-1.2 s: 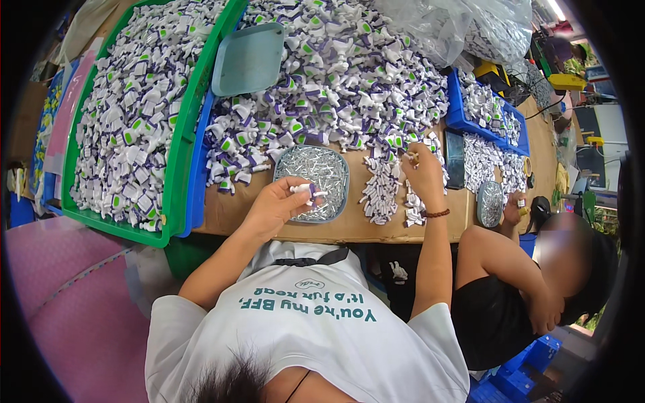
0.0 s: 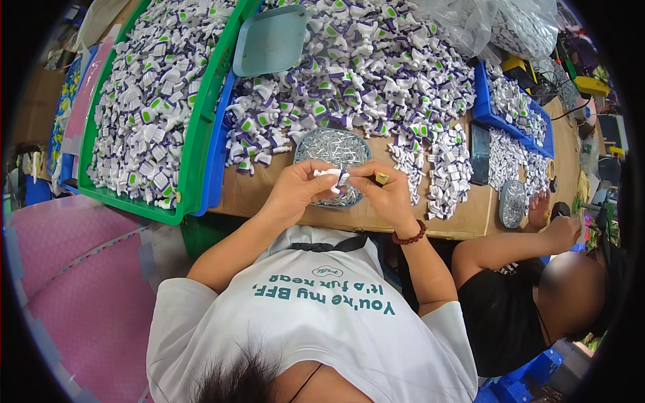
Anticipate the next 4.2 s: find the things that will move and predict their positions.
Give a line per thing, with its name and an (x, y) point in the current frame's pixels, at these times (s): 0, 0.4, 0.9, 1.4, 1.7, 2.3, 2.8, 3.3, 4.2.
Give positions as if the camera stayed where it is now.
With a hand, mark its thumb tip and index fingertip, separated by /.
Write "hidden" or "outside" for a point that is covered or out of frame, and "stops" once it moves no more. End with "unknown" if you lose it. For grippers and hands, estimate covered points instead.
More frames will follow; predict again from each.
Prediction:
white and purple plastic toy part: (335, 178) (331, 179) (323, 179) (331, 195) (328, 202) (291, 124) hidden hidden hidden
left hand: (332, 176)/(335, 172) (335, 190)/(331, 178) (323, 175)/(331, 186) (327, 179)/(336, 202) (326, 188)/(331, 209) (272, 114)/(298, 124) (270, 75)/(291, 72) (318, 159)/(331, 168) (311, 168)/(315, 158)
right hand: (352, 181)/(351, 175) (347, 182)/(347, 176) (352, 189)/(349, 159) (332, 216)/(329, 176) (332, 214)/(326, 181) (341, 178)/(335, 157) (374, 175)/(371, 163) (418, 166)/(426, 153) (366, 186)/(363, 179)

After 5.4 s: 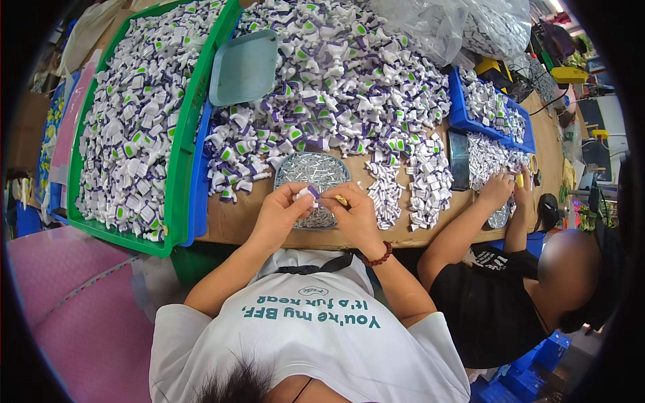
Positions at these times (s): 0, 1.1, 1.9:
white and purple plastic toy part: (307, 194) (312, 197) (321, 204)
left hand: (309, 198)/(311, 191) (309, 198)/(313, 194) (312, 201)/(319, 204)
right hand: (327, 202)/(326, 197) (365, 185)/(364, 179) (335, 205)/(332, 201)

